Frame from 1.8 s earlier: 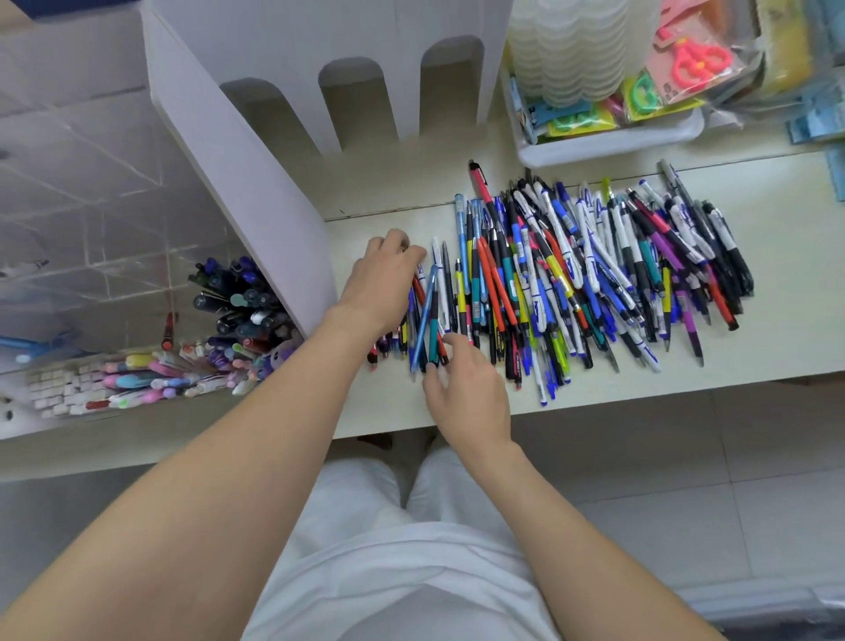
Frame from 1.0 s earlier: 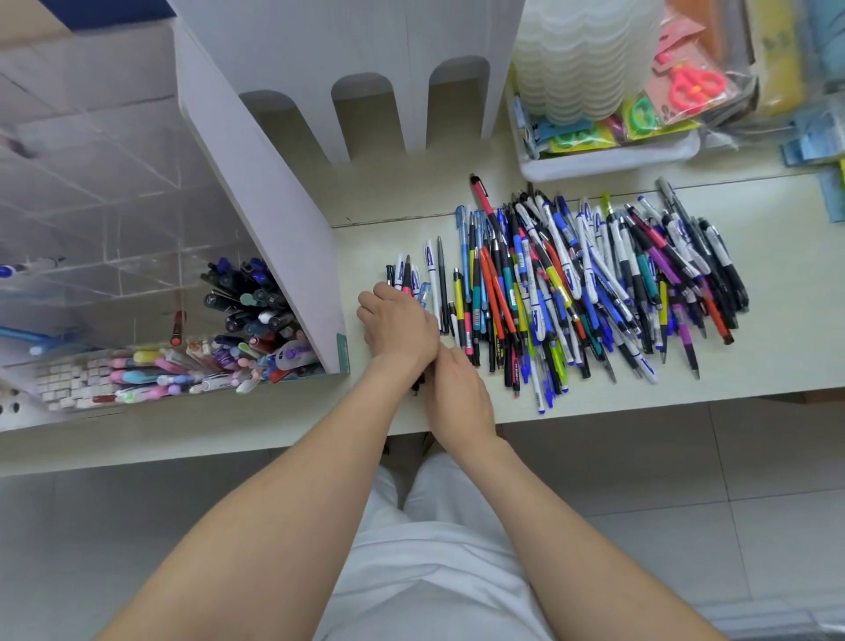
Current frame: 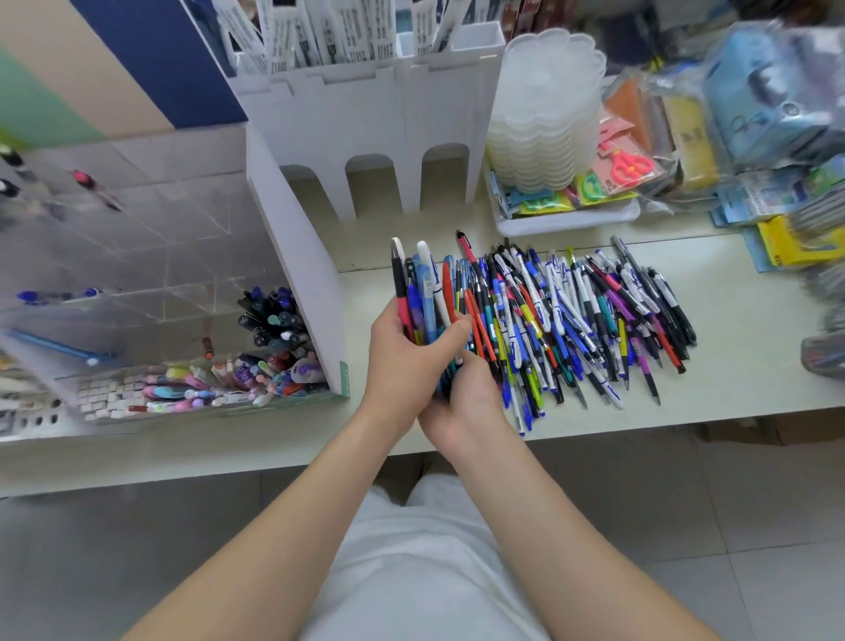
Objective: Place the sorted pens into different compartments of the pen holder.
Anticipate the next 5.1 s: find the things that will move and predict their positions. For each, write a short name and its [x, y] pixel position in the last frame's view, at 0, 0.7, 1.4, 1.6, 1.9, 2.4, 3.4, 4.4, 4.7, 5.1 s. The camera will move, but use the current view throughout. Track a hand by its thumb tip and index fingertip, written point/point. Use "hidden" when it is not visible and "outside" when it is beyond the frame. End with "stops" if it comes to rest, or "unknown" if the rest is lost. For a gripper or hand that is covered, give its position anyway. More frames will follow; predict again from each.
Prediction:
bunch of assorted pens: [425, 311] [316, 387] [66, 456] [41, 457] [5, 447] outside outside outside outside outside
pair of light blue pens: hidden [324, 381] [95, 428] [84, 416] [115, 357] [81, 378] [71, 345] stops
white pen with blue clip: hidden hidden [135, 434] [112, 427] [76, 424] outside outside [33, 261] [77, 315] [135, 277]
white pen with blue clip: hidden hidden hidden hidden hidden hidden hidden [9, 343] [49, 312] [99, 273]
orange-red pen: [448, 288] [359, 388] [120, 459] [100, 455] [65, 447] outside outside [46, 398] [36, 417] [57, 389]
pink and black pen: hidden [311, 351] [54, 425] [29, 424] outside outside outside outside outside outside
left hand: [466, 318]/[444, 303] [356, 421]/[351, 342] [68, 506]/[103, 460] [44, 500]/[84, 455] [19, 484]/[44, 442] outside outside [15, 435]/[12, 333] [26, 437]/outside [27, 420]/[37, 347]
right hand: [447, 333]/[423, 322] [334, 332]/[341, 348] [116, 360]/[143, 376] [115, 355]/[130, 371] [137, 315]/[123, 324] [62, 389]/[72, 351] [73, 361]/[113, 338] outside/[22, 276] [25, 328]/[49, 349] [104, 226]/[97, 252]

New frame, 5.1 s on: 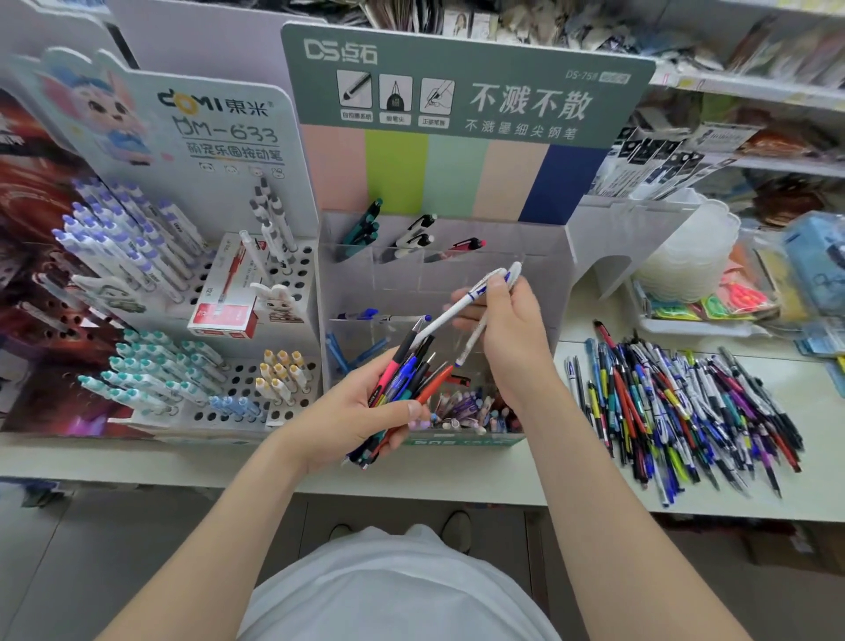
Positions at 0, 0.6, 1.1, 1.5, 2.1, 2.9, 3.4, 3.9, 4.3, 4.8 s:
bunch of assorted pens: [400, 390] [360, 363] [336, 351] [355, 352] [395, 352] [393, 354] [391, 339] [390, 332] [407, 355] [400, 373]
white pen with blue clip: [488, 315] [422, 299] [396, 312] [408, 315] stops
white pen with blue clip: [458, 307] [426, 292] [398, 309] [410, 312] stops
orange-red pen: [433, 386] [383, 350] [358, 335] [373, 349] [491, 333] hidden hidden [451, 374] stops
black pens: hidden hidden hidden hidden hidden [413, 350] [411, 319] [446, 320] [472, 330] [505, 304]
pink and black pen: [392, 366] [344, 343] [317, 336] [334, 331] [377, 328] [369, 325] [367, 309] [374, 307] hidden hidden
blue and clear pen: [400, 381] [354, 354] [329, 348] [344, 357] [389, 348] [381, 364] [381, 350] [384, 339] [390, 362] [386, 379]
left hand: [423, 405]/[433, 352] [382, 366]/[383, 334] [356, 352]/[354, 335] [377, 349]/[374, 319] [419, 357]/[419, 335] [415, 356]/[417, 324] [412, 337]/[404, 290] [411, 340]/[411, 305] [421, 375]/[434, 289] [414, 388]/[438, 330]
right hand: [494, 277]/[476, 293] [429, 311]/[438, 286] [433, 310]/[412, 287] [440, 320]/[446, 319] [511, 309]/[493, 314] [458, 350]/[463, 363] [441, 362]/[441, 338] [467, 340]/[461, 322] [474, 295]/[460, 309] [539, 285]/[520, 302]

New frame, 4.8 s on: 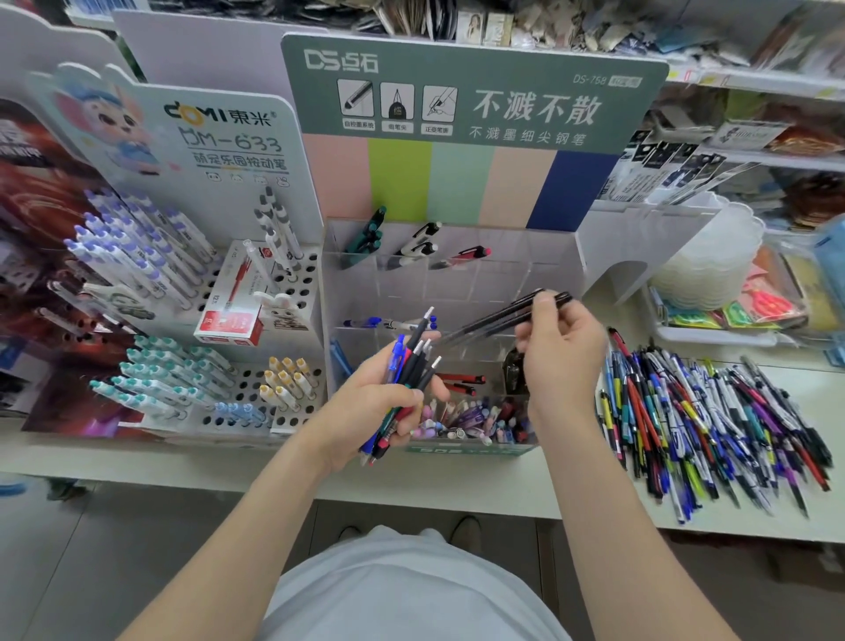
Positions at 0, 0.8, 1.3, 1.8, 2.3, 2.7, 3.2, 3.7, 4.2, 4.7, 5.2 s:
bunch of assorted pens: [401, 383] [413, 384] [417, 382] [424, 387] [420, 335] [409, 335] [411, 334] [400, 350] [398, 346] [397, 350] [424, 344]
black pens: [508, 315] [465, 324] stops
pink and black pen: hidden [432, 389] [502, 378] [468, 369] [502, 211] [459, 252] stops
pink and black pen: hidden [416, 341] [424, 339] [457, 344] [495, 209] [459, 244] [467, 238] [466, 246] stops
purple and black pen: hidden hidden [430, 398] hidden hidden hidden hidden hidden [421, 337] [555, 266] [512, 260]
teal and black pen: hidden [418, 398] [420, 398] hidden hidden hidden hidden [407, 354] [411, 340] [399, 326] [433, 328]
blue and clear pen: [387, 390] [395, 388] [398, 388] [415, 394] [415, 331] [399, 331] [401, 332] [392, 354] [390, 355] [392, 361] [420, 356]
yellow and black pen: hidden [403, 411] [406, 410] hidden hidden hidden hidden hidden [400, 359] [415, 356] [429, 353]
left hand: [416, 399]/[441, 340] [434, 392]/[457, 334] [435, 394]/[464, 343] [439, 411]/[474, 373] [419, 351]/[442, 292] [411, 359]/[434, 302] [414, 362]/[437, 307] [418, 346]/[424, 293] [401, 303]/[418, 296] [411, 317]/[422, 310] [433, 325]/[445, 309]
right hand: [545, 295]/[525, 312] [450, 343]/[445, 338] [530, 306]/[516, 295] [483, 310]/[469, 326] [501, 220]/[509, 217] [482, 250]/[487, 256] [468, 260]/[480, 237] [496, 226]/[483, 213] [437, 373]/[438, 343] [597, 296]/[595, 279] [479, 335]/[476, 339]

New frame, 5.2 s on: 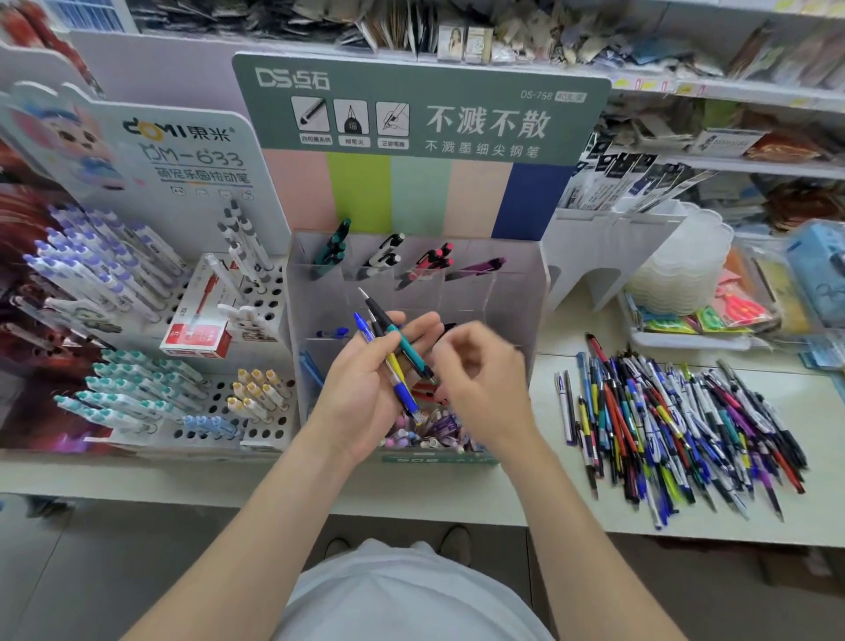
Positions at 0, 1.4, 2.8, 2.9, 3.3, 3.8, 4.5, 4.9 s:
teal and black pen: [399, 338] [311, 256] [311, 256] [311, 256] [311, 256] [311, 256] hidden hidden
blue and clear pen: [387, 366] [414, 319] [341, 318] [341, 318] [341, 318] [341, 318] [341, 318] hidden
yellow and black pen: [393, 363] [408, 358] [330, 370] [348, 349] [543, 252] [531, 273] stops
left hand: [397, 336]/[409, 319] [397, 302]/[412, 315] [311, 338]/[321, 333] [322, 320]/[335, 310] [410, 328]/[435, 322] [472, 357]/[500, 362] [582, 431]/[587, 413] [555, 394]/[597, 358]
right hand: [442, 345]/[438, 349] [459, 325]/[446, 317] [360, 312]/[354, 311] [363, 343]/[365, 344] [577, 278]/[567, 270] [583, 281]/[569, 265] [601, 486]/[618, 478] [593, 462]/[594, 461]

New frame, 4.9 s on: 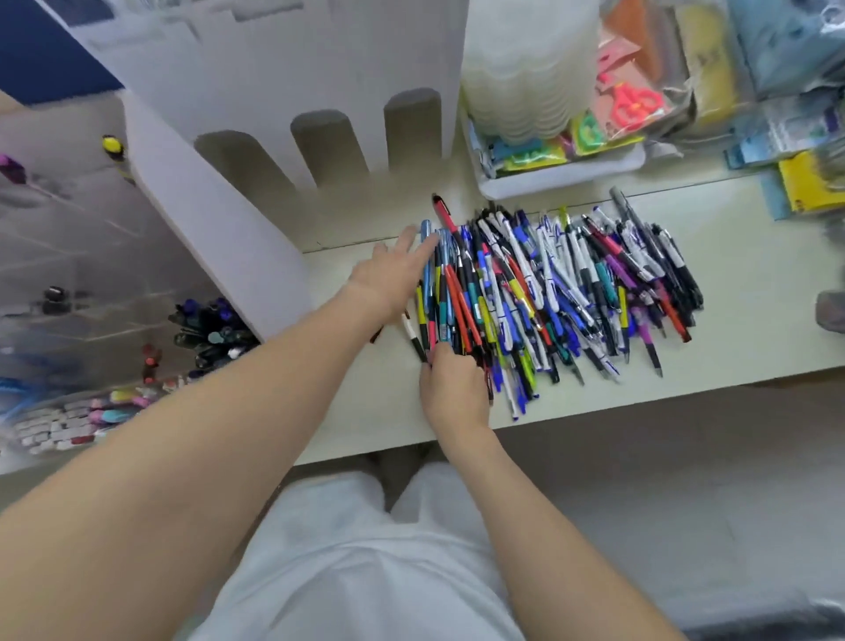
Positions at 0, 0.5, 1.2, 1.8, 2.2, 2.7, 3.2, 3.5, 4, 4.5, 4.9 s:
bunch of assorted pens: [425, 297] [419, 301] [421, 307] [396, 313] [393, 313] [393, 323] [425, 311] [419, 340] [389, 298] [324, 340] [187, 400]
light blue pens: hidden hidden hidden hidden hidden hidden hidden hidden [392, 302] [330, 362] [135, 458]
left hand: [383, 294]/[433, 230] [373, 300]/[415, 257] [383, 308]/[409, 255] [357, 331]/[349, 256] [368, 326]/[375, 302] [361, 338]/[363, 331] [458, 292]/[453, 292] [433, 297]/[431, 303] [409, 249]/[382, 243] [391, 302]/[372, 292] [260, 378]/[261, 355]
right hand: [437, 365]/[440, 362] [417, 353]/[432, 356] [425, 365]/[451, 324] [412, 343]/[430, 314] [407, 343]/[420, 329] [409, 348]/[413, 333] [415, 345]/[446, 295] [405, 359]/[460, 260] [455, 311]/[407, 316] [383, 255]/[346, 263] [195, 325]/[223, 321]

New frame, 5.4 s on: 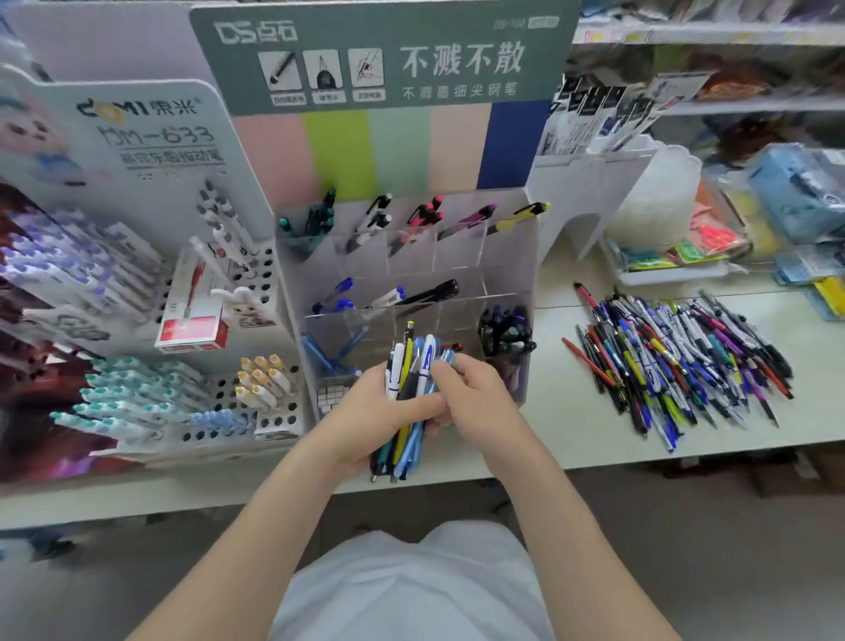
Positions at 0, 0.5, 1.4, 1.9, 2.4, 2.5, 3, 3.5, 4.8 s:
bunch of assorted pens: [407, 403] [356, 414] [287, 410] [314, 398] [276, 405] [272, 405] [277, 396] [316, 360] [354, 384]
light blue pens: [421, 416] [363, 421] [319, 364] [352, 350] [317, 355] [297, 352] stops
white pen with blue clip: [425, 366] [372, 372] [343, 364] [327, 360] [288, 388] [284, 386] [294, 370] [323, 327] [430, 275]
white pen with blue clip: [395, 373] [334, 379] [272, 381] [299, 373] [252, 382] [245, 382] [241, 380] [278, 354] [390, 306]
left hand: [446, 399]/[446, 390] [379, 388]/[392, 393] [296, 391]/[304, 373] [326, 387]/[343, 362] [296, 380]/[299, 358] [292, 381]/[295, 358] [295, 374]/[300, 351] [334, 342]/[331, 319] [385, 369]/[378, 344]
right hand: [437, 365]/[425, 383] [386, 362]/[370, 381] [362, 379]/[355, 361] [358, 348]/[376, 325] [342, 363]/[351, 326] [332, 366]/[333, 328] [361, 372]/[343, 355] [344, 383]/[354, 349] [417, 266]/[404, 282]

